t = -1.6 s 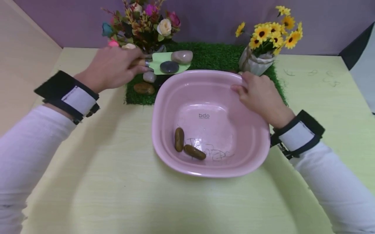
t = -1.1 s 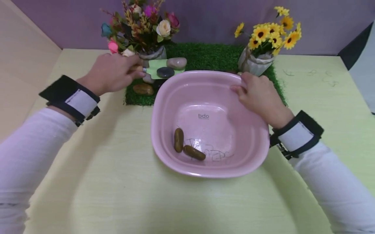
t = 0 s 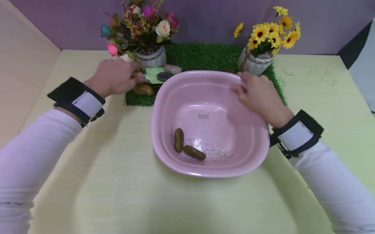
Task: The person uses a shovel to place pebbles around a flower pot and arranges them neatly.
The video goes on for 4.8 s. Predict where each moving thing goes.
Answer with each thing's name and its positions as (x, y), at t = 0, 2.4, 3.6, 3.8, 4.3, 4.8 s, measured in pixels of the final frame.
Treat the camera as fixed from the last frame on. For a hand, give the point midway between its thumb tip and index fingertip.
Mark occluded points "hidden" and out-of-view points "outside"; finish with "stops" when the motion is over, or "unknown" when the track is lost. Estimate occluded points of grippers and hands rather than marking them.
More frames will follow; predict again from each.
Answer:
green shovel with wooden handle: (154, 75) (181, 59) (182, 114) (182, 124) (191, 127) (187, 138)
brown oblong pebble: (179, 140) (179, 140) (184, 142) (185, 142) (189, 147) (190, 150)
brown oblong pebble: (195, 153) (195, 153) (195, 153) (195, 153) (195, 155) (201, 158)
left hand: (141, 78) (155, 60) unknown

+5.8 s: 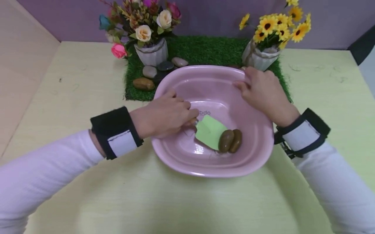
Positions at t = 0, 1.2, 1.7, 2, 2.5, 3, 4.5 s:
green shovel with wooden handle: (210, 131) (218, 130) (225, 131) (223, 133) (216, 135) (212, 133) (213, 124)
brown oblong pebble: (226, 141) (236, 140) (218, 130) (206, 132) (202, 137) (210, 146) (224, 129)
brown oblong pebble: (236, 141) (247, 139) (235, 134) (222, 133) (217, 136) (225, 140) (228, 112)

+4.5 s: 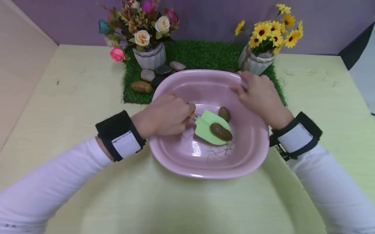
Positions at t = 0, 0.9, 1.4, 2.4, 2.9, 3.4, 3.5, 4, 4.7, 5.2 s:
green shovel with wooden handle: (210, 126) (210, 125) (211, 120) (208, 109) (210, 120) (212, 128) (210, 131) (208, 136) (211, 136) (216, 131)
brown oblong pebble: (221, 131) (225, 128) (226, 121) (223, 113) (224, 130) (220, 154) (220, 154) (220, 156) (227, 152) (233, 143)
brown oblong pebble: (224, 114) (217, 111) (217, 107) (221, 102) (227, 120) (224, 139) (221, 141) (220, 143) (224, 140) (229, 133)
left hand: (193, 123) (189, 122) (192, 116) (192, 104) (192, 111) (195, 119) (195, 121) (193, 127) (195, 128) (199, 124)

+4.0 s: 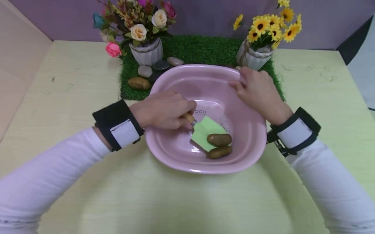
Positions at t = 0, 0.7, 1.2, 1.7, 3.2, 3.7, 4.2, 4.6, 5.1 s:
green shovel with wooden handle: (207, 133) (209, 133) (214, 128) (216, 126) (198, 64) (190, 47) (188, 43) (184, 51) (178, 54)
brown oblong pebble: (219, 152) (226, 148) (231, 139) (233, 136) (219, 64) (209, 42) (207, 37) (201, 44) (195, 49)
brown oblong pebble: (219, 139) (223, 137) (228, 129) (230, 125) (210, 57) (199, 38) (197, 34) (191, 43) (186, 47)
left hand: (192, 124) (194, 124) (198, 120) (198, 116) (174, 62) (167, 51) (166, 49) (164, 57) (161, 64)

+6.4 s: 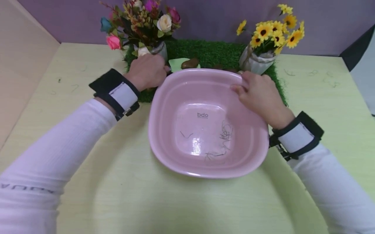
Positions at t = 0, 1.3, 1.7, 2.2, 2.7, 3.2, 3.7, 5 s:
green shovel with wooden handle: (179, 64) (192, 57) (192, 53) (195, 44) (201, 14) outside outside (96, 66)
left hand: (165, 74) (174, 53) (171, 51) (173, 43) (167, 30) outside (70, 3) (86, 78)

